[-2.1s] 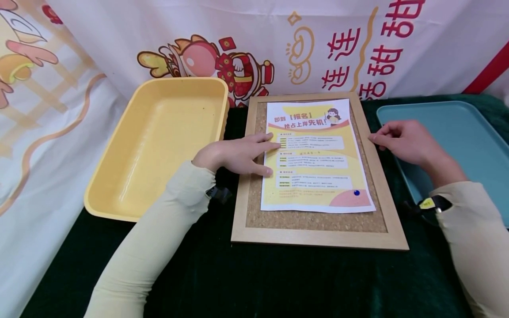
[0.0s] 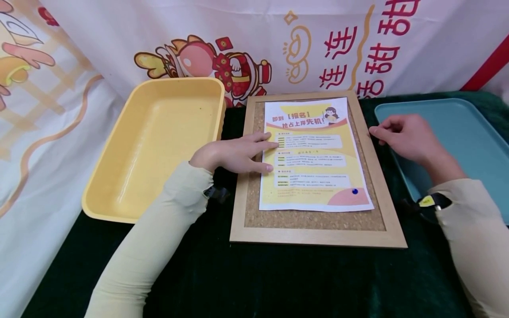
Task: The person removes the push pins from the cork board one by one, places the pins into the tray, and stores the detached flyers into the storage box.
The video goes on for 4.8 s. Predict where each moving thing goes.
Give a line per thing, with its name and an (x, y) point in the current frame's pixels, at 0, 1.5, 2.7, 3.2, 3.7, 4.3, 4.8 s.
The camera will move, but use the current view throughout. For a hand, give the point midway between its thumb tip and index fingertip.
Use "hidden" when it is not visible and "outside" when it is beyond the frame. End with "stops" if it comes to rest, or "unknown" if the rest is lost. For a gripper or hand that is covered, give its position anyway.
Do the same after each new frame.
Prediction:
right hand: (366, 132) (344, 180) (347, 195) (351, 197) (345, 181) (344, 167) (344, 167)

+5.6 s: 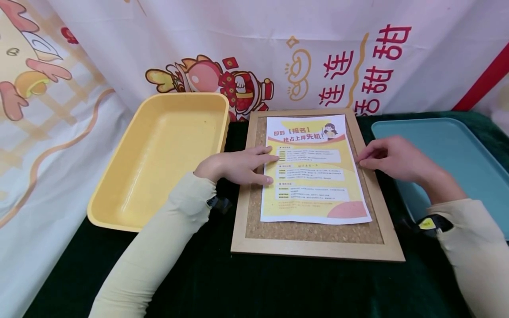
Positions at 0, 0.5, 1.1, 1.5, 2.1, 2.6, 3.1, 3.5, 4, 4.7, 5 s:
right hand: (353, 162) (357, 159) (355, 157) (355, 157) (354, 155) (353, 155) (354, 155) (354, 155) (354, 155) (362, 150) (373, 145)

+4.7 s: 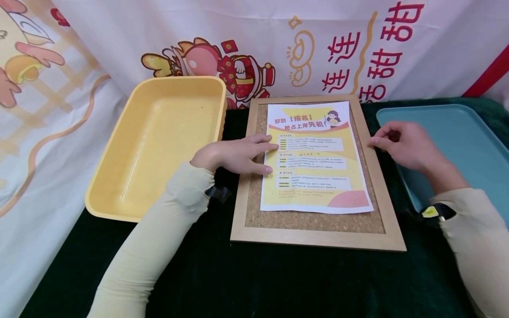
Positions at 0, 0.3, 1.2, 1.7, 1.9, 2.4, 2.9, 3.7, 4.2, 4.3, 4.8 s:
right hand: (366, 140) (378, 134) (390, 143) (390, 142) (391, 143) (396, 125) (394, 91) (356, 115) (344, 125) (342, 127) (348, 127)

